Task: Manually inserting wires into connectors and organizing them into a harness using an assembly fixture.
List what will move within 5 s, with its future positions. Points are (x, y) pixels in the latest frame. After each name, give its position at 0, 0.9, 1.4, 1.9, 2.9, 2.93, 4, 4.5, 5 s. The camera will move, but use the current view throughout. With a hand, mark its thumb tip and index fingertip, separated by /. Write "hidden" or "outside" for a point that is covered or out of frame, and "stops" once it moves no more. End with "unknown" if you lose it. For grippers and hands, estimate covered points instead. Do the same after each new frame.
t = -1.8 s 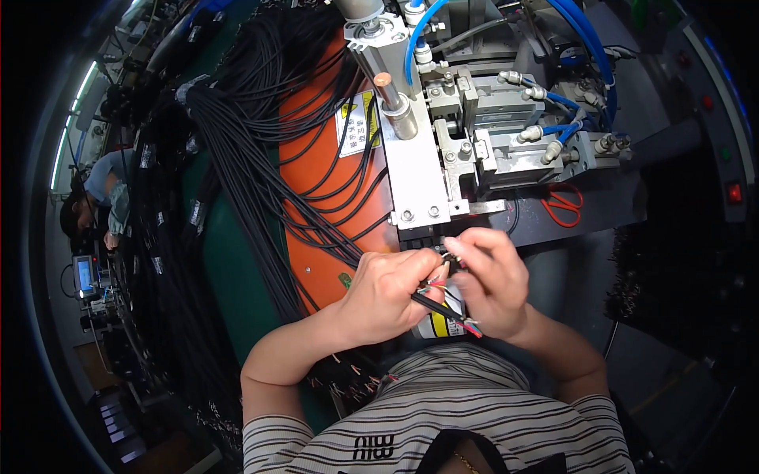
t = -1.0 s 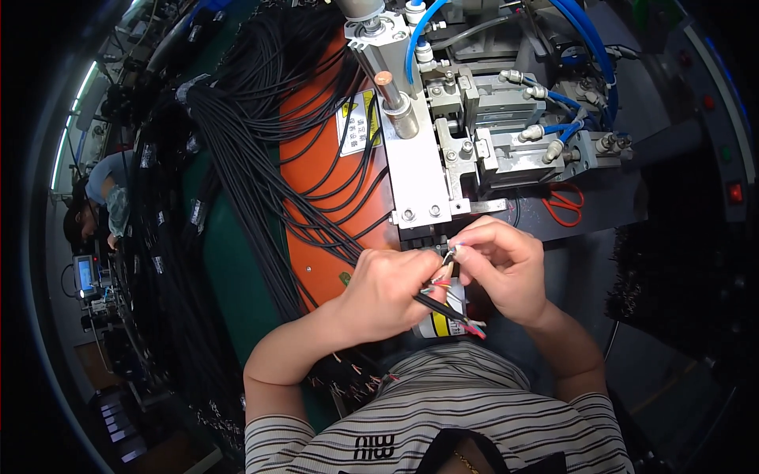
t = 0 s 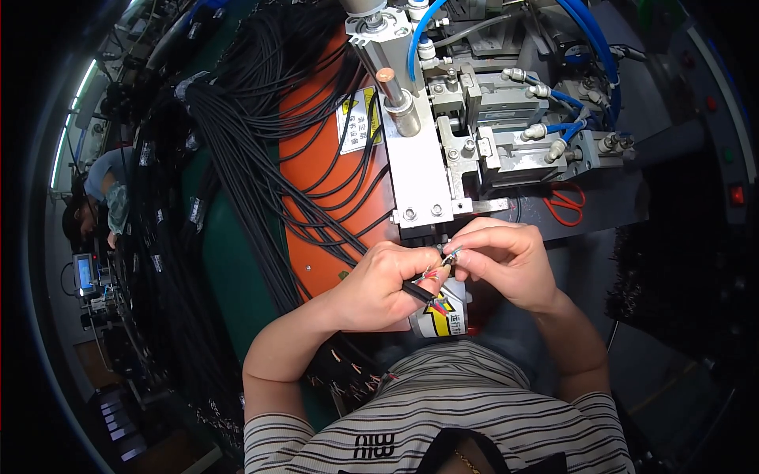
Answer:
black cable with colored wire ends: (445, 261) (440, 247) (446, 244) (428, 248) hidden hidden hidden hidden hidden
black cable with colored wire ends: (419, 278) (435, 287) (449, 283) (412, 285) (456, 260) (456, 259) (443, 254) (445, 256) (448, 246)
black cable with colored wire ends: (416, 289) (444, 308) (455, 307) (423, 313) (452, 312) (452, 311) (438, 296) (438, 296) (450, 307)
black cable with colored wire ends: (414, 293) (442, 310) (453, 310) (420, 319) (448, 316) (449, 316) (431, 301) (431, 301) (445, 311)
left hand: (440, 281)/(433, 283) (418, 284)/(444, 249) (429, 283)/(451, 240) (389, 273)/(411, 246) (441, 283)/(445, 263) (442, 280)/(445, 263) (442, 267)/(439, 258) (443, 272)/(440, 263) (427, 278)/(440, 249)
right hand: (458, 254)/(444, 246) (467, 251)/(470, 247) (470, 246)/(476, 247) (465, 246)/(468, 244) (463, 256)/(461, 243) (460, 260)/(457, 243) (464, 258)/(443, 249) (463, 257)/(447, 249) (467, 254)/(475, 255)

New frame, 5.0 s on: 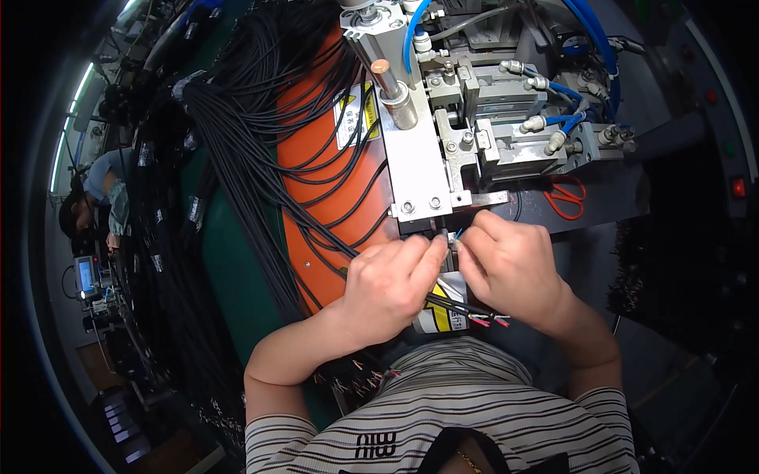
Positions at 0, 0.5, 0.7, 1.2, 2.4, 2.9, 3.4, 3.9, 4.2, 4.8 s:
black cable with colored wire ends: hidden hidden hidden hidden hidden hidden hidden hidden (422, 259) (453, 261)
black cable with colored wire ends: (451, 302) (444, 301) (445, 302) (446, 297) (456, 303) (456, 302) (456, 294) (426, 314) (436, 312) (458, 305)
black cable with colored wire ends: (446, 306) (440, 306) (442, 305) (443, 300) (452, 307) (453, 306) (453, 297) (421, 317) (432, 315) (453, 312)
left hand: (427, 273)/(439, 243) (413, 279)/(442, 235) (419, 281)/(445, 240) (424, 276)/(447, 243) (425, 277)/(445, 242) (428, 275)/(446, 241) (422, 275)/(443, 239) (408, 270)/(405, 226) (402, 270)/(416, 249) (442, 278)/(444, 256)
right hand: (467, 248)/(475, 249) (463, 246)/(466, 241) (465, 248)/(466, 241) (462, 251)/(465, 244) (465, 244)/(467, 239) (472, 245)/(471, 239) (469, 238)/(471, 236) (421, 293)/(413, 268) (447, 256)/(447, 245) (462, 243)/(450, 241)

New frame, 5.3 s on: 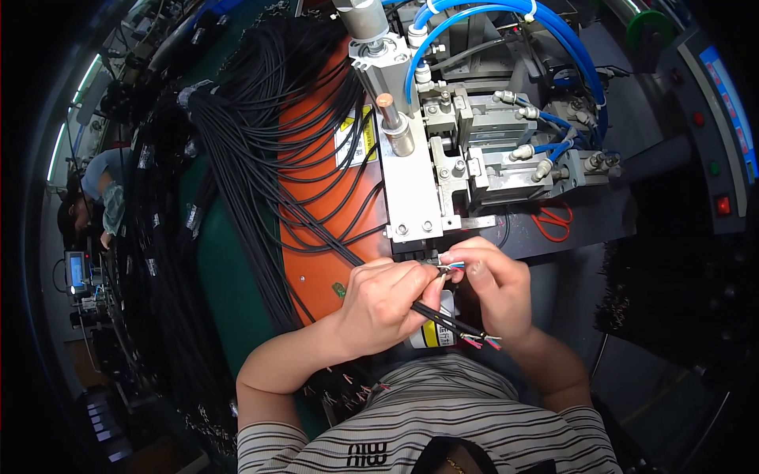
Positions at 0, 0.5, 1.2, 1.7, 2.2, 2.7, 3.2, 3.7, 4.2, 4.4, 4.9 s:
black cable with colored wire ends: (442, 316) (425, 304) (406, 287) (440, 313) (440, 314) (440, 317) (446, 312) (443, 307) (412, 281) (415, 271) (443, 271)
black cable with colored wire ends: (439, 321) (421, 310) (403, 291) (436, 318) (437, 318) (436, 323) (442, 318) (439, 313) (407, 288) (412, 279) (442, 283)
left hand: (434, 283)/(433, 280) (436, 279)/(434, 280) (426, 291)/(425, 289) (413, 287)/(432, 257) (408, 298)/(437, 260) (411, 301)/(440, 262) (418, 297)/(443, 258) (411, 296)/(432, 260) (401, 285)/(400, 267) (399, 286)/(396, 279) (428, 287)/(434, 269)
right hand: (458, 268)/(444, 258) (460, 270)/(441, 262) (449, 268)/(434, 261) (453, 262)/(459, 261) (454, 264)/(454, 256) (453, 266)/(454, 256) (454, 264)/(454, 256) (455, 258)/(459, 255) (440, 292)/(433, 272) (454, 274)/(445, 258) (457, 261)/(439, 258)

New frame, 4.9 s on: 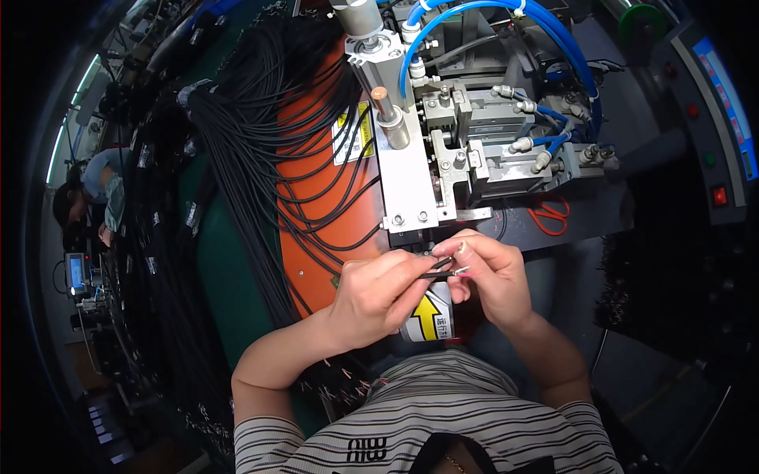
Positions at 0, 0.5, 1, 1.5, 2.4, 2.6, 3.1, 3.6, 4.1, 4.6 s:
black cable with colored wire ends: (440, 263) (441, 263) (437, 262) (436, 264) (436, 260) (437, 264) (432, 253) (436, 250) (420, 253) hidden
black cable with colored wire ends: (439, 275) (446, 295) (434, 288) (439, 287) (413, 275) (432, 278) (430, 287) (442, 284) (423, 282) (404, 278)
left hand: (425, 279)/(431, 261) (432, 287)/(438, 270) (431, 277)/(430, 268) (429, 285)/(428, 264) (426, 281)/(434, 273) (426, 285)/(425, 276) (410, 287)/(425, 248) (419, 288)/(443, 251) (390, 280)/(412, 257) (403, 283)/(404, 261)
right hand: (454, 253)/(436, 250) (446, 260)/(441, 249) (446, 273)/(444, 240) (455, 262)/(437, 257) (452, 264)/(439, 254) (449, 266)/(441, 258) (453, 261)/(456, 258) (458, 260)/(458, 255) (451, 251)/(453, 248) (432, 271)/(430, 256)

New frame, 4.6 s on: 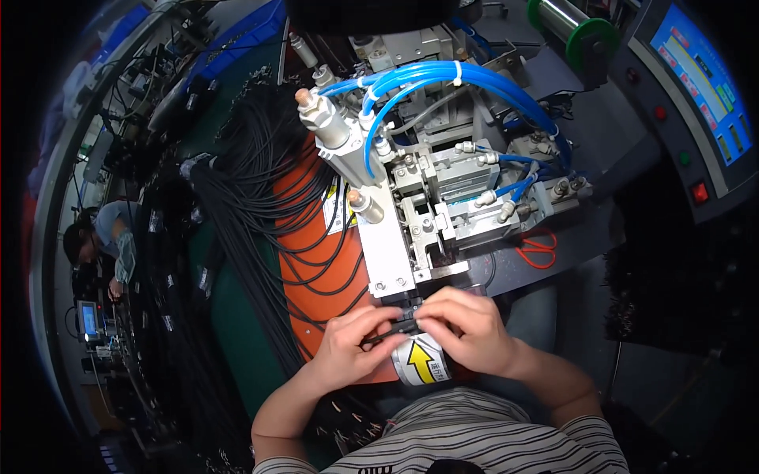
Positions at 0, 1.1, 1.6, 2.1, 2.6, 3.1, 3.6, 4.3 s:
black cable with colored wire ends: (397, 331) (417, 312) (422, 305) (423, 307) (423, 308) (427, 304) stops
left hand: (398, 334)/(398, 314) (420, 321)/(418, 317) (418, 318)/(415, 313) (418, 322)/(421, 325) (416, 319)/(422, 328) (416, 326)/(418, 309) (409, 330)/(421, 303) (412, 336)/(428, 301)
right hand: (421, 322)/(417, 310) (429, 323)/(422, 295) (439, 306)/(422, 297) (438, 308)/(424, 300) (439, 309)/(423, 301) (443, 303)/(445, 304) (440, 305)/(442, 302) (438, 301)/(440, 296)

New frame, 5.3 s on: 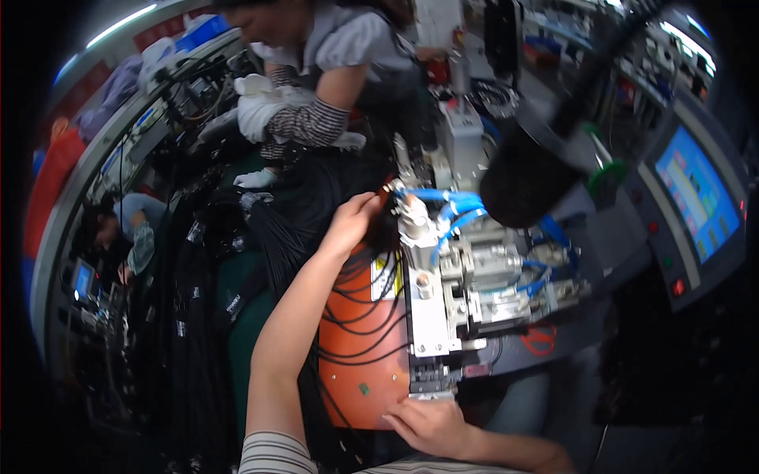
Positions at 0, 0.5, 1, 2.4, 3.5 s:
bunch of black cables with connectors: (372, 231) (398, 215) (401, 203) (317, 194) (286, 275)
left hand: (373, 198)/(376, 198) (410, 193)/(404, 180) (409, 177)/(405, 165) (307, 145)/(318, 148) (282, 241)/(303, 232)
right hand: (387, 418)/(390, 411) (402, 416)/(403, 411) (406, 416)/(407, 411) (407, 410)/(407, 407) (277, 183)/(288, 157)

